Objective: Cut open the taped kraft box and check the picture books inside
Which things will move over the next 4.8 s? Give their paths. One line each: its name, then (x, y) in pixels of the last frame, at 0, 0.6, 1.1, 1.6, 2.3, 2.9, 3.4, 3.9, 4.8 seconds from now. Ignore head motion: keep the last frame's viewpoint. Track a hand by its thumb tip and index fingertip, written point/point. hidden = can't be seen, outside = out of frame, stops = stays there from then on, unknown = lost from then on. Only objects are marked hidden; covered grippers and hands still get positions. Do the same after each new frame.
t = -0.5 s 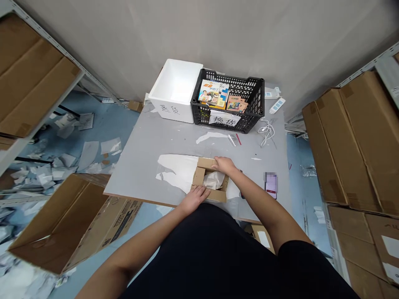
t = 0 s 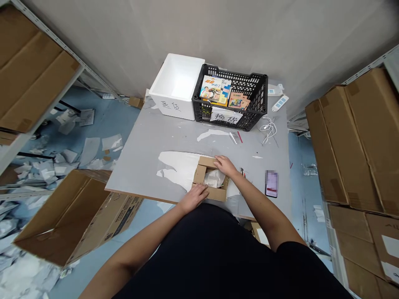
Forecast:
left hand: (205, 198)/(211, 193) (204, 182)/(203, 171) (198, 178)/(198, 166) (189, 176)/(191, 170) (214, 184)/(215, 171) (209, 185)/(215, 178) (211, 187)/(211, 184) (211, 188)/(210, 185) (210, 190)/(210, 179)
right hand: (215, 162)/(214, 157) (230, 184)/(227, 182) (226, 186)/(222, 184) (219, 186)/(215, 180) (216, 185)/(216, 185) (221, 187)/(221, 187) (217, 185)/(217, 186) (227, 191)/(230, 191) (214, 191)/(210, 187)

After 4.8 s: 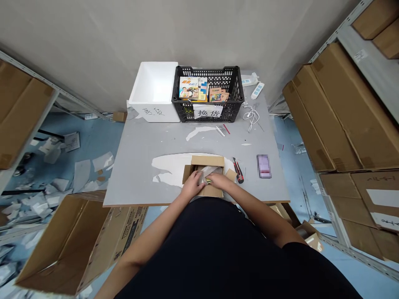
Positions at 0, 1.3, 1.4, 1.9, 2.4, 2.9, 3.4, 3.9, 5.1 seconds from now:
yellow and green picture book: (209, 181) (204, 176) (205, 176) (214, 174) (220, 172) (224, 170) (214, 171) (210, 166) (218, 169)
translucent plastic packing wrap: (208, 173) (203, 168) (204, 169) (199, 168) (197, 170) (199, 171) (197, 166) hidden (203, 173)
left hand: (205, 183)/(203, 172) (192, 174)/(197, 167) (191, 173)/(195, 167) (191, 173)/(192, 167) (191, 171)/(193, 167) (191, 173)/(194, 164) (204, 170)/(206, 168) (201, 161)/(202, 162) (198, 172)/(198, 167)
right hand: (210, 184)/(205, 181) (207, 177)/(201, 177) (209, 177)/(203, 175) (219, 175)/(216, 172) (226, 173)/(224, 170) (231, 170)/(230, 167) (223, 170)/(222, 164) (218, 165)/(219, 169) (226, 174)/(225, 170)

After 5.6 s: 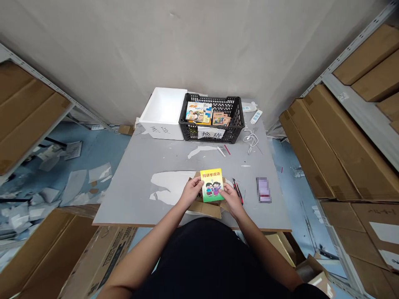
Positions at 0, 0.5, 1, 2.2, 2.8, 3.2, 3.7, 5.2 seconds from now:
yellow and green picture book: (212, 185) (214, 187) (215, 190) (214, 187) (211, 192) (209, 192) (210, 196) (202, 191)
left hand: (205, 181)/(207, 179) (205, 186)/(204, 178) (215, 196)/(208, 178) (206, 191)/(204, 179) (208, 191)/(212, 190) (203, 190)/(204, 187) (203, 195)/(202, 192) (196, 188)/(196, 185)
right hand: (219, 189)/(218, 186) (225, 188)/(222, 186) (226, 187)/(218, 184) (224, 187)/(223, 184) (213, 192)/(217, 188) (220, 190)/(220, 186) (221, 194)/(220, 191) (219, 198)/(215, 196)

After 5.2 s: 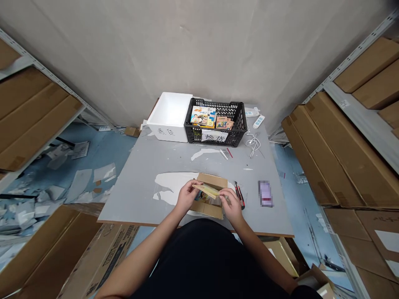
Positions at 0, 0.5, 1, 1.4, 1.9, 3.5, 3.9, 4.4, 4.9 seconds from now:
yellow and green picture book: (206, 190) (210, 186) (217, 159) (223, 129) (221, 117) (221, 122) stops
left hand: (200, 187)/(201, 185) (203, 186)/(202, 185) (209, 165)/(208, 163) (217, 133)/(216, 132) unknown
right hand: (222, 197)/(218, 196) (217, 192)/(218, 190) (222, 165)/(221, 163) (228, 132)/(229, 131) (230, 118)/(229, 119) unknown

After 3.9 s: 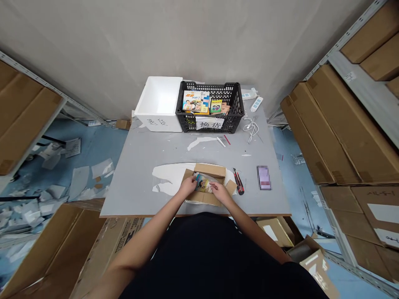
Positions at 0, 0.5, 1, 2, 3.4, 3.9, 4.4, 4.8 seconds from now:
blue and yellow picture book: (203, 184) (203, 185) (206, 185) (207, 183) (211, 183) stops
left hand: (196, 182)/(197, 178) (197, 185)/(196, 182) (199, 187)/(198, 186) (199, 183)/(202, 183) (203, 182)/(203, 180) stops
right hand: (211, 187)/(208, 184) (212, 189)/(209, 186) (212, 189)/(209, 187) (213, 187)/(212, 177) (221, 183)/(218, 181) (222, 181)/(219, 179) stops

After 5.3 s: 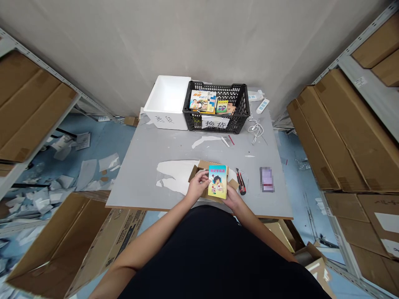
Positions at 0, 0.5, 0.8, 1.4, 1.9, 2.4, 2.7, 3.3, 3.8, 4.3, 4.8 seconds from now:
left hand: (211, 180)/(209, 173) (211, 179)/(213, 177) (207, 177)/(207, 175) (207, 176)/(206, 175) (207, 176)/(205, 171) (209, 179)/(206, 169) (213, 184)/(211, 172) (214, 185)/(215, 179) (203, 181)/(204, 179) stops

